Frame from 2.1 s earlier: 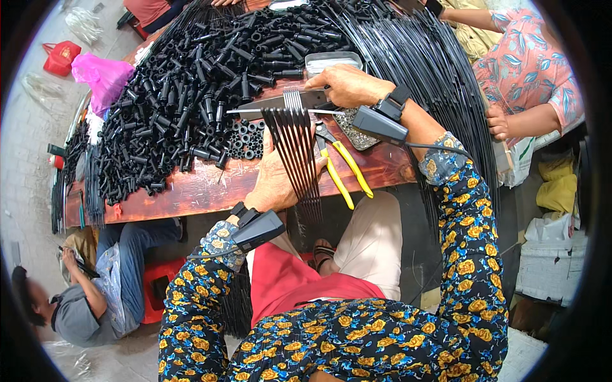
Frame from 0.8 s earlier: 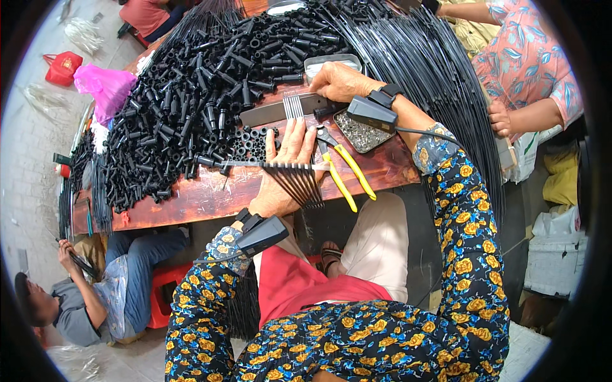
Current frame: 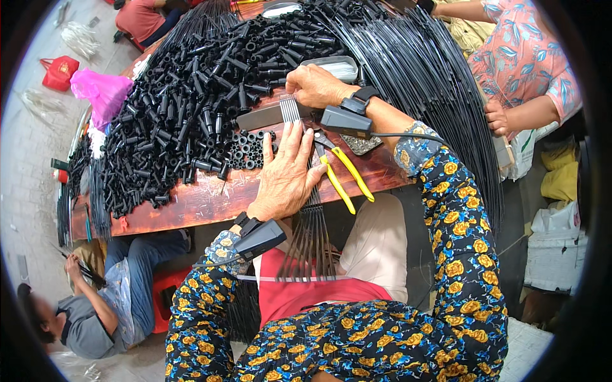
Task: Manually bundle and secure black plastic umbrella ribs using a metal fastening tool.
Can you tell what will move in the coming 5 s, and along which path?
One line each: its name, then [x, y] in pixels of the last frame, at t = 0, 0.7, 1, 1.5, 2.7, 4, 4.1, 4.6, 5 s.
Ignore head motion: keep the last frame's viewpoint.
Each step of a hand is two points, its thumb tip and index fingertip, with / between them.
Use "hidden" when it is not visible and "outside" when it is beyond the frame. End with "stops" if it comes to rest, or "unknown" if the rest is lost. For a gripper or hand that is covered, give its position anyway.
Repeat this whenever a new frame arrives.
bundle of black umbrella ribs: [309, 224] [306, 216] [299, 183] [305, 199] hidden [309, 214] [308, 200] [306, 196] [312, 221]
right hand: [300, 93]/[293, 90] [339, 62]/[334, 61] [332, 61]/[329, 61] [320, 98]/[305, 94] [326, 89]/[308, 88] [320, 91]/[303, 90] [320, 92]/[302, 91] [319, 93]/[301, 91] [308, 89]/[293, 88]

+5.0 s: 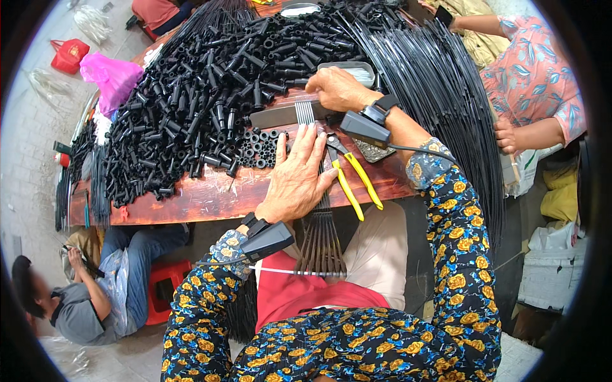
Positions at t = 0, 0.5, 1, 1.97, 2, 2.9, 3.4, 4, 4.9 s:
bundle of black umbrella ribs: [320, 224] [320, 212] [312, 192] [377, 152] [391, 177] [217, 238] [193, 234] [266, 220] [325, 237]
thin metal wire: hidden hidden hidden hidden hidden [313, 301] [320, 289] [369, 255] hidden
left hand: [334, 171]/[321, 136] [332, 168]/[320, 135] [330, 162]/[328, 132] [340, 144]/[384, 153] [332, 169]/[379, 175] [241, 244]/[255, 245] [207, 227]/[223, 227] [238, 199]/[256, 193] [248, 280]/[251, 264]
right hand: [324, 92]/[308, 89] [346, 155]/[328, 141] [312, 219]/[304, 205] [399, 184]/[383, 175] [400, 210]/[383, 196] unknown

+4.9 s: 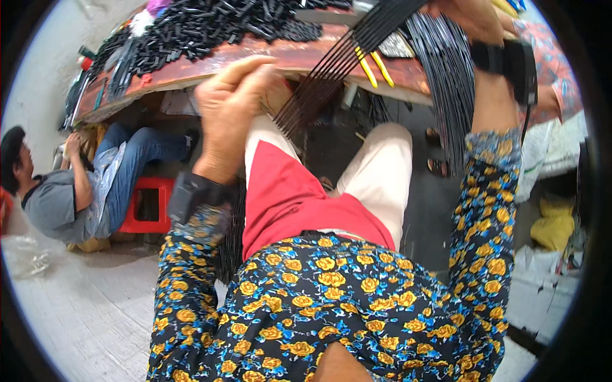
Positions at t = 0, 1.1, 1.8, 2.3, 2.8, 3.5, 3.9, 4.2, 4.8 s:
bundle of black umbrella ribs: [349, 50] [318, 61] [300, 84] [277, 123] [287, 124] [312, 86] [308, 89] [315, 104] [326, 188]
thin metal wire: hidden hidden hidden hidden hidden hidden hidden [336, 63] [327, 87]
left hand: [271, 72]/[277, 64] [327, 193]/[331, 185] [330, 200]/[331, 196] [314, 202]/[315, 198] [304, 215]/[312, 199] [306, 8]/outside [305, 11]/[318, 12] [326, 156]/[369, 22] [297, 91]/[298, 87]
right hand: outside [320, 78]/[325, 77] [294, 102]/[298, 101] [296, 144]/[294, 137] [290, 141]/[286, 128] [301, 131]/[301, 134] [310, 114]/[290, 124] [303, 127]/[298, 143] [300, 123]/[296, 147]

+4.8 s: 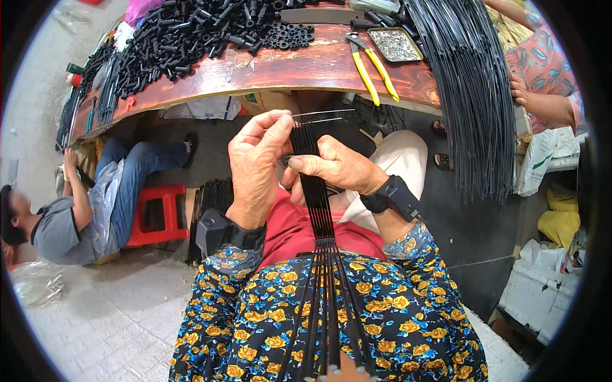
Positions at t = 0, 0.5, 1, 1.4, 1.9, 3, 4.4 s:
bundle of black umbrella ribs: [322, 229] [324, 229] [324, 230] [325, 228] [324, 229] [321, 219] [321, 215]
thin metal wire: [321, 113] [309, 111] [301, 112] [303, 110] [302, 112] [305, 116] [305, 119]
left hand: [286, 122]/[288, 114] [269, 115]/[274, 120] [288, 134]/[289, 128] [294, 132]/[294, 127] [290, 136]/[290, 129] [269, 127]/[271, 119] [257, 53]/[246, 57]

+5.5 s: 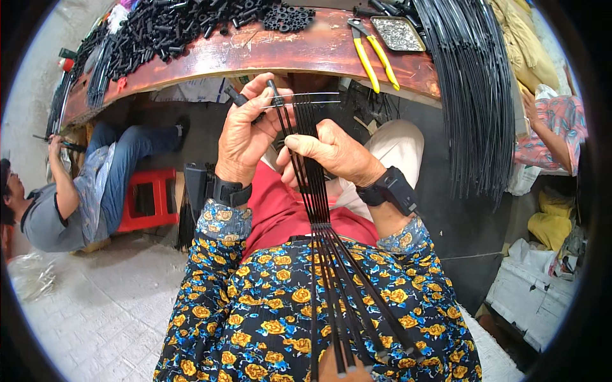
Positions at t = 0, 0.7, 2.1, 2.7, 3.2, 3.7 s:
bundle of black umbrella ribs: [319, 220] [320, 224] [301, 174] [302, 179] stops
thin metal wire: [308, 94] [305, 97] [295, 105] stops
small black plastic notch cap: [274, 92] [271, 92] [271, 102] [271, 104] [271, 104] [274, 107]
left hand: [261, 93]/[267, 76] [259, 91]/[267, 72] [264, 109]/[269, 86] [263, 113]/[268, 91] [264, 113]/[268, 93] [268, 116]/[272, 95]

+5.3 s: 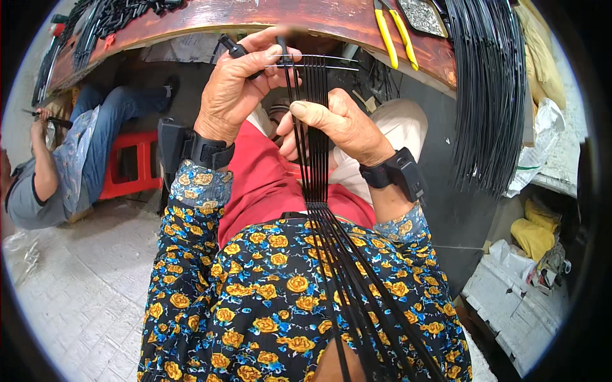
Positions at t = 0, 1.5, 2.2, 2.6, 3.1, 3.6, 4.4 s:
bundle of black umbrella ribs: [317, 201] [315, 195] [320, 193] [317, 191] [322, 182] stops
thin metal wire: [318, 56] [316, 56] [319, 54] [317, 52] [326, 46] [330, 52] [322, 49]
small black plastic notch cap: [282, 48] [284, 46] [291, 43] [279, 42] [288, 41] [295, 42] [288, 43]
left hand: [269, 50]/[286, 32] [273, 53]/[285, 26] [277, 59]/[289, 31] [275, 46]/[280, 40] [286, 47]/[287, 41] [287, 48]/[288, 41] [270, 47]/[283, 41]
right hand: [296, 103]/[284, 132] [297, 100]/[285, 127] [299, 98]/[289, 124] [291, 101]/[285, 122] [304, 73]/[310, 90] [304, 74]/[307, 96] [309, 72]/[305, 93]

